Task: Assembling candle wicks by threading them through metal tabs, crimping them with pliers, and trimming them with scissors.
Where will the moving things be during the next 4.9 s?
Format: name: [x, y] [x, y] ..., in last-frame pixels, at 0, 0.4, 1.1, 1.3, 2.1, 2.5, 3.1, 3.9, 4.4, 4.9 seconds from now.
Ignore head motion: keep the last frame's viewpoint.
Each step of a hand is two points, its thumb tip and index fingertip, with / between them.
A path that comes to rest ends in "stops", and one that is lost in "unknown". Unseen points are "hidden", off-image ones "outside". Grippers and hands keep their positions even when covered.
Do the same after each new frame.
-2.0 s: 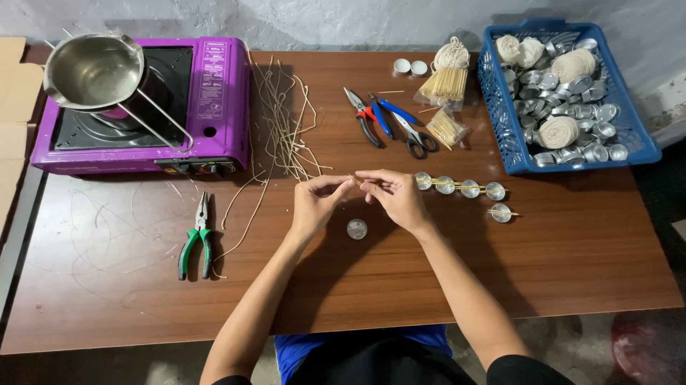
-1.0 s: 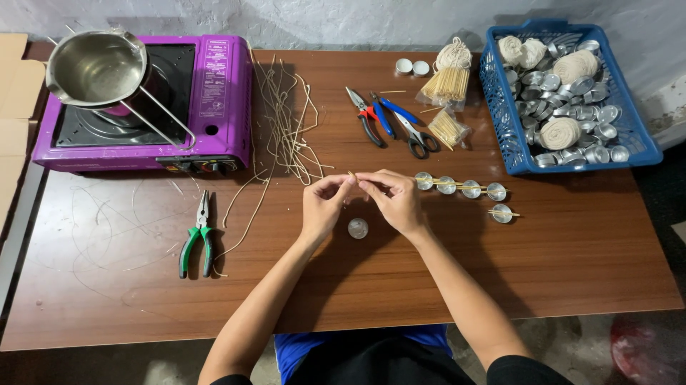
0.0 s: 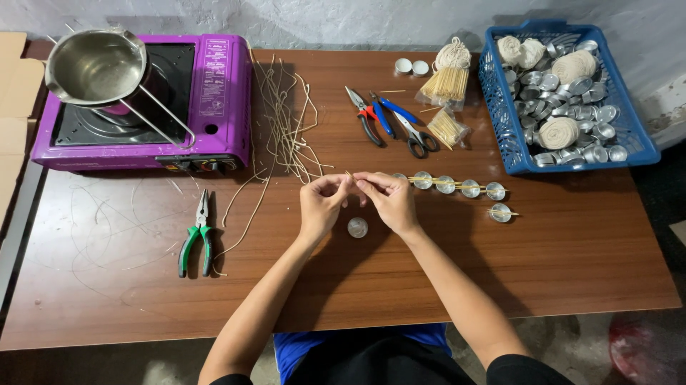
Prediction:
pair of wooden toothpicks: [349, 175] [350, 176] [353, 178] [357, 180] [358, 180] [359, 179] [353, 188] [341, 193] [348, 187] [357, 182]
right hand: [359, 179]/[353, 173] [354, 183]/[351, 177] [357, 179]/[355, 176] [359, 182]/[357, 178] [365, 179]/[358, 179] [365, 180]/[360, 179] [357, 189]/[355, 185] [344, 192]/[342, 186] [353, 186]/[350, 184] [364, 179]/[360, 178]

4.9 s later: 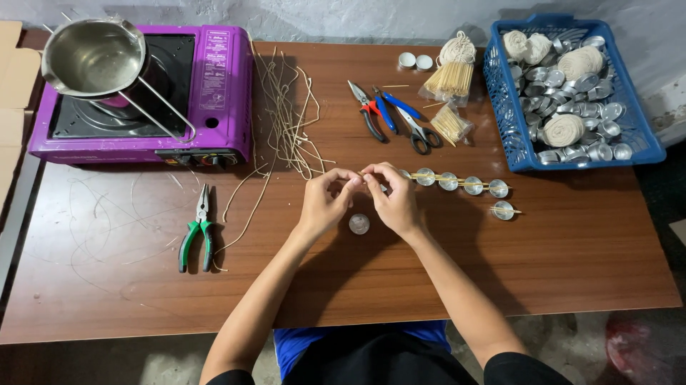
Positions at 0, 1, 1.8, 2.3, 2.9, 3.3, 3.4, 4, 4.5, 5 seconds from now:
left hand: [360, 180]/[361, 178] [354, 180]/[353, 180] [345, 184]/[340, 190] [354, 184]/[348, 179] [352, 180]/[343, 161] [354, 180]/[338, 166] [354, 180]/[337, 167] [356, 184]/[336, 178] stops
right hand: [367, 175]/[364, 173] [364, 175]/[360, 175] [359, 187]/[357, 186] [358, 189]/[358, 191] [363, 177]/[360, 178] [361, 176]/[358, 177] [362, 176]/[359, 177] [366, 178]/[362, 177] stops

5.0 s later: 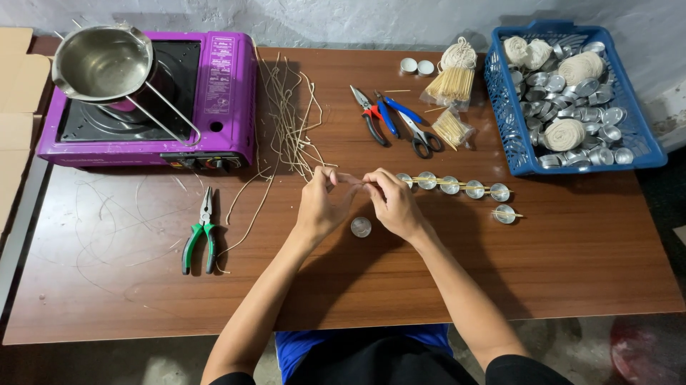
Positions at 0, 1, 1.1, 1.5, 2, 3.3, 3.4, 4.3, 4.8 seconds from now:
red and black needle-nose pliers: [370, 112] [370, 112] [370, 112] [370, 112] [370, 112] [369, 111] [368, 110] [362, 115] [378, 161]
pair of wooden toothpicks: [362, 184] [362, 180] [361, 178] [361, 178] [358, 180] [324, 154] [324, 154] [331, 157] [345, 136]
left hand: [359, 187]/[338, 181] [354, 183]/[334, 175] [355, 182]/[336, 173] [355, 178]/[338, 165] [351, 178]/[335, 161] [321, 158]/[325, 149] [321, 157]/[324, 148] [333, 160]/[332, 152] [345, 140]/[348, 137]
right hand: [366, 184]/[362, 183] [367, 180]/[362, 178] [365, 179]/[360, 178] [363, 180]/[363, 174] [359, 180]/[357, 177] [377, 125]/[388, 113] [366, 135]/[386, 116] [365, 125]/[381, 132] [388, 177]/[396, 181]

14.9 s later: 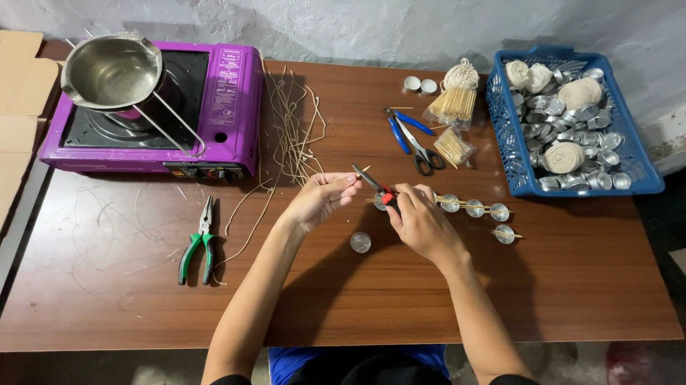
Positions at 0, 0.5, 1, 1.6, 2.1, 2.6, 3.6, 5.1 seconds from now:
left hand: [354, 178]/[361, 175] [358, 178]/[362, 173] [365, 177]/[363, 169] [365, 176]/[362, 168] [364, 176]/[362, 167] [363, 174]/[359, 163] [358, 176]/[349, 163] [356, 167]/[354, 165]
right hand: [385, 210]/[398, 208] [385, 210]/[398, 209] [388, 210]/[397, 212] [384, 213]/[397, 214] [384, 211]/[396, 210] [388, 210]/[395, 214] [373, 212]/[379, 214] [372, 210]/[378, 211]

